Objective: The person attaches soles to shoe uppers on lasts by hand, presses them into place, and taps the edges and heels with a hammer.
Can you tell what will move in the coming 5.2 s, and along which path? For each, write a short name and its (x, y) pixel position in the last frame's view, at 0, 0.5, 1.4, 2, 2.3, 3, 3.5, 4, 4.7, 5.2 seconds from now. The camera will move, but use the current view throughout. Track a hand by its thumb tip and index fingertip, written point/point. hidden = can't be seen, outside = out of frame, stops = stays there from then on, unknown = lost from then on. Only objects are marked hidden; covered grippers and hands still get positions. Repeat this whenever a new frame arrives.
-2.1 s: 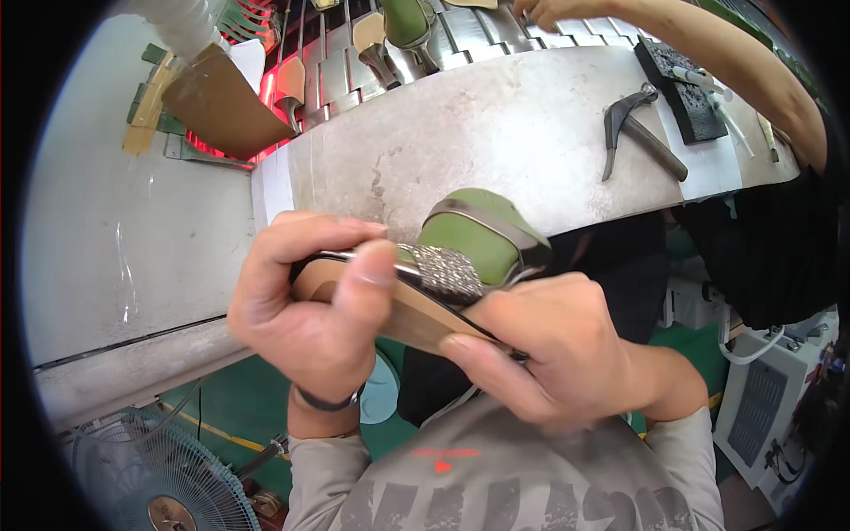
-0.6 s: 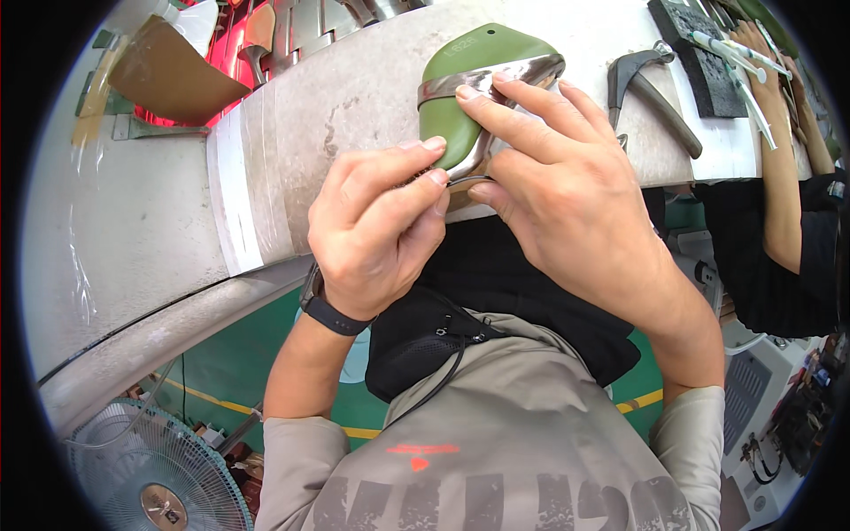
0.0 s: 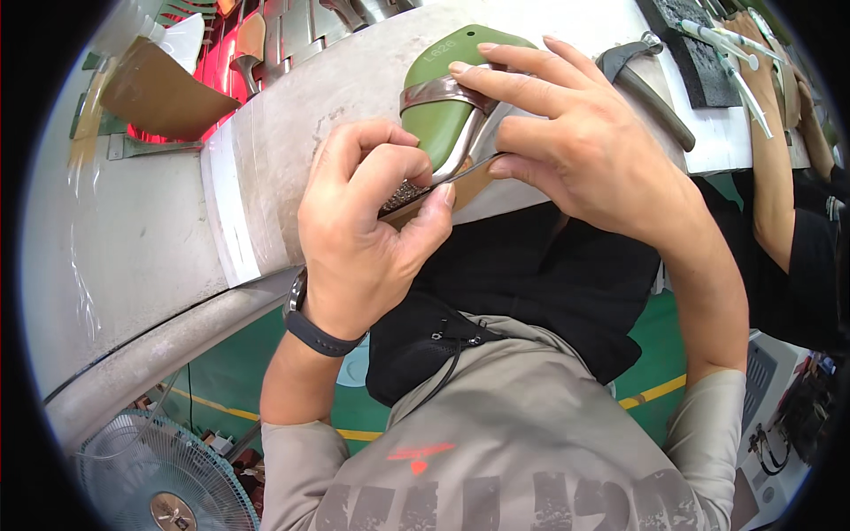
green shoe last with metallic upper and heeled sole: (449, 126) (459, 107) (367, 192) (356, 190) (356, 188) (433, 128) (432, 137) (440, 135) (440, 141) (453, 137)
left hand: (436, 188)/(421, 171) (459, 140)/(429, 129) (369, 115)/(383, 100) (233, 125)/(384, 89) (235, 125)/(383, 88) outside/(432, 4) outside/(435, 27) (386, 3)/(438, 20) outside/(428, 10) outside/(436, 4)
right hand: (517, 162)/(529, 140) (521, 152)/(534, 133) (430, 233)/(353, 212) (395, 204)/(353, 159) (386, 200)/(344, 161) (405, 50)/(402, 15) (402, 31)/(427, 29) (437, 97)/(472, 101) (423, 94)/(474, 103) (463, 132)/(531, 122)

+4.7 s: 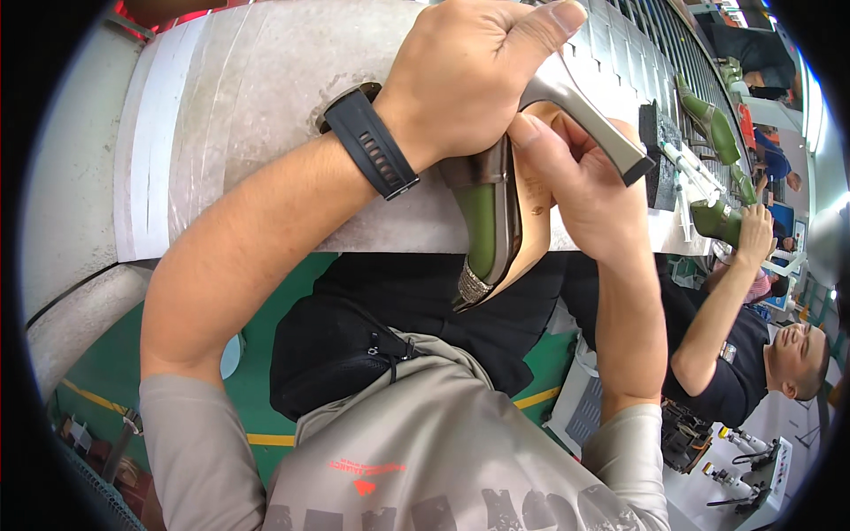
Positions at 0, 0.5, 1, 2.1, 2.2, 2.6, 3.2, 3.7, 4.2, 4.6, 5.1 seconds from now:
green shoe last with metallic upper and heeled sole: (502, 179) (509, 179) (502, 187) (515, 191) (519, 193) (490, 161) (487, 193) (510, 173) (484, 325) (475, 344) (475, 340)
left hand: (580, 13)/(566, 62) (567, 32)/(563, 56) (565, 32)/(560, 52) (571, 37)/(543, 64) (598, 59)/(571, 68) (449, 199)/(412, 82) (461, 237)/(483, 159) (458, 232)/(497, 159) (481, 394)/(453, 279) (477, 417)/(460, 320) (471, 410)/(459, 329)
right hand: (507, 125)/(526, 152) (522, 180)/(569, 194) (520, 184)/(545, 189) (537, 128)/(540, 138) (527, 150)/(538, 109) (509, 202)/(550, 119) (485, 211)/(515, 159) (536, 240)/(542, 208) (503, 391)/(453, 336) (481, 416)/(447, 374) (477, 409)/(454, 356)

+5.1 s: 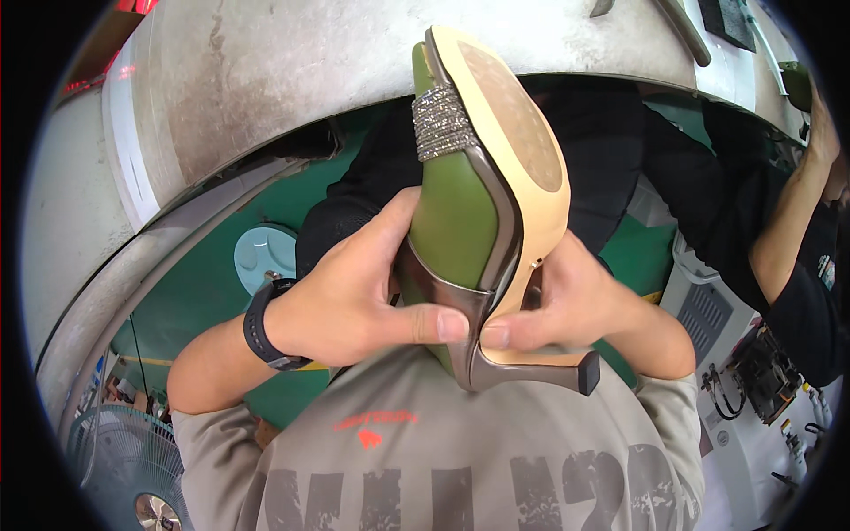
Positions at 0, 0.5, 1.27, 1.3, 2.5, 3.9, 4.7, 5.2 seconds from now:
green shoe last with metallic upper and heeled sole: (481, 219) (488, 213) (472, 21) (454, 2) outside outside outside outside
cobbler's hammer: (675, 21) (675, 21) (675, 21) (675, 21) outside outside (575, 159) (517, 183)
left hand: (468, 324)/(465, 206) (482, 294)/(470, 211) (459, 100)/outside (447, 59)/outside (511, 18)/outside (468, 63)/outside (454, 38)/outside outside
right hand: (486, 322)/(460, 245) (510, 305)/(470, 236) (442, 178)/(414, 111) (425, 156)/(398, 111) (659, 4)/outside unknown

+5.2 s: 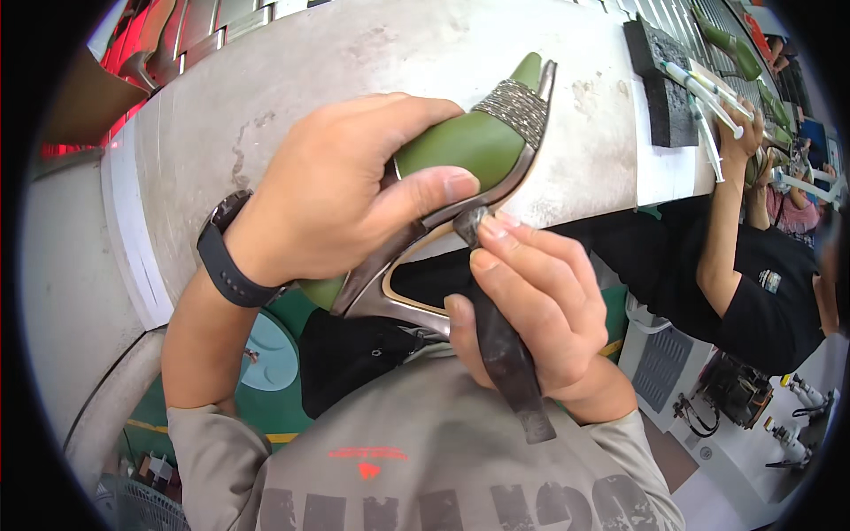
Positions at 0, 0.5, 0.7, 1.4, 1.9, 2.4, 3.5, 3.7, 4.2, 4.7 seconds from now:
green shoe last with metallic upper and heeled sole: (445, 179) (438, 171) (437, 186) (441, 169) (477, 164) (463, 101) (472, 302) (414, 260) (363, 178) (350, 169)
cobbler's hammer: (502, 339) (467, 350) (523, 323) (493, 344) (653, 200) (621, 107) (781, 436) (633, 436) (650, 299) (601, 229)
left hand: (452, 177)/(453, 118) (453, 174)/(455, 111) (452, 157)/(447, 105) (451, 140)/(441, 104) (497, 187)/(491, 67) (488, 144)/(470, 6) (568, 342)/(687, 292) (489, 317)/(454, 287) (443, 247)/(406, 210) (419, 242)/(420, 225)
right hand: (465, 282)/(486, 249) (434, 287)/(451, 253) (474, 273)/(498, 233) (435, 293)/(437, 253) (655, 173)/(642, 129) (589, 59)/(573, 50) (745, 489)/(751, 379) (541, 409)/(545, 374) (590, 291)/(589, 228) (533, 276)/(521, 210)

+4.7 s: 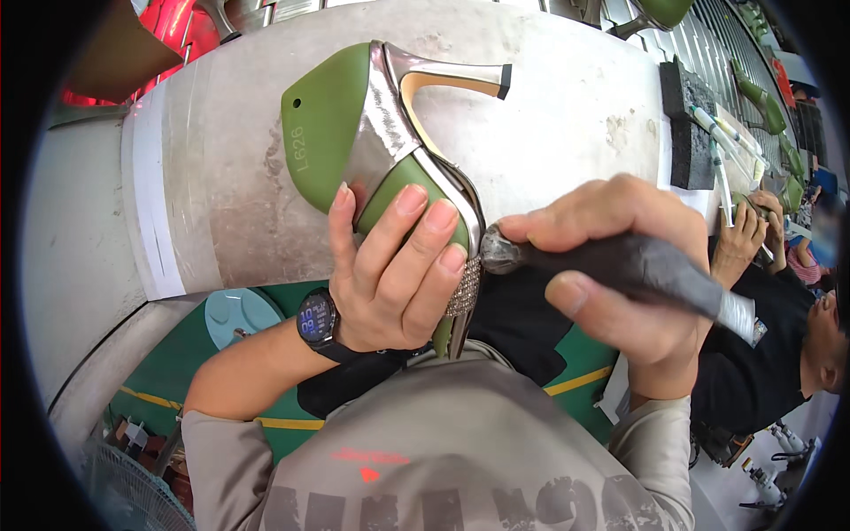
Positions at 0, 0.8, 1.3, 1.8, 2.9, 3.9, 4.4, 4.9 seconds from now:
green shoe last with metallic upper and heeled sole: (392, 173) (401, 183) (407, 175) (391, 163) (379, 172) (384, 156) (391, 167) (413, 177)
cobbler's hammer: (624, 268) (553, 404) (596, 323) (601, 275) (526, 76) (493, 27) (519, 58) (710, 282)
left hand: (446, 253)/(455, 239) (443, 248)/(454, 228) (446, 245)/(458, 234) (439, 249)/(449, 232) (447, 266)/(455, 244) (417, 238)/(370, 38) (416, 240)/(368, 41) (433, 242)/(478, 149)
right hand: (558, 303)/(554, 240) (491, 393)/(500, 367) (585, 349)/(584, 297) (704, 262)/(635, 258) outside outside outside/(461, 12) (797, 299)/(785, 282)

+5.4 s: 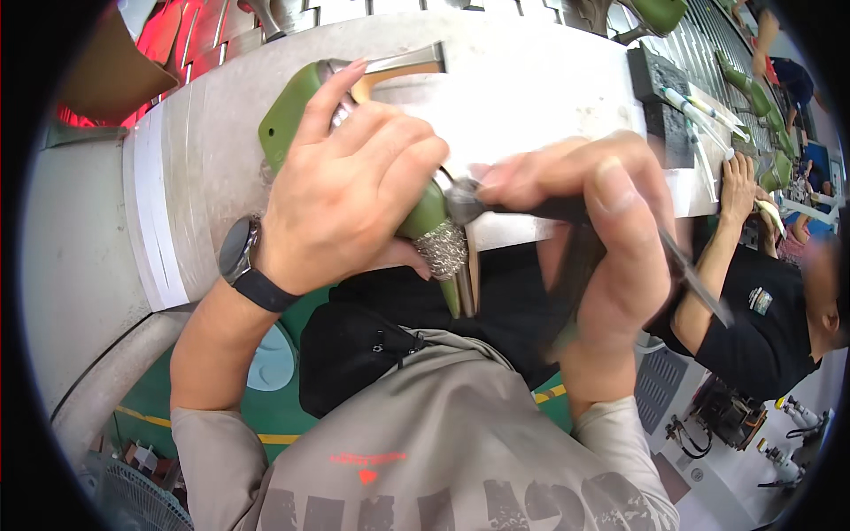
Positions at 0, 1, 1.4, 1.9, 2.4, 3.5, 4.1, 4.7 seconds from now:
green shoe last with metallic upper and heeled sole: (392, 179) outside outside outside stops
cobbler's hammer: (578, 226) (563, 146) stops
tan sole with high heel: hidden outside outside outside outside (496, 22) (485, 76) (474, 68)
green shoe last with metallic upper, no sole: hidden outside outside outside hidden outside (325, 132) (253, 175)
left hand: (419, 220)/(440, 148) outside (449, 99)/(439, 72) (448, 125)/(447, 91) outside unknown
right hand: (669, 183)/(597, 168) (354, 104)/outside outside outside (592, 10)/(537, 3) (434, 52)/(414, 58) (541, 57)/(501, 66) (482, 86)/(500, 123)

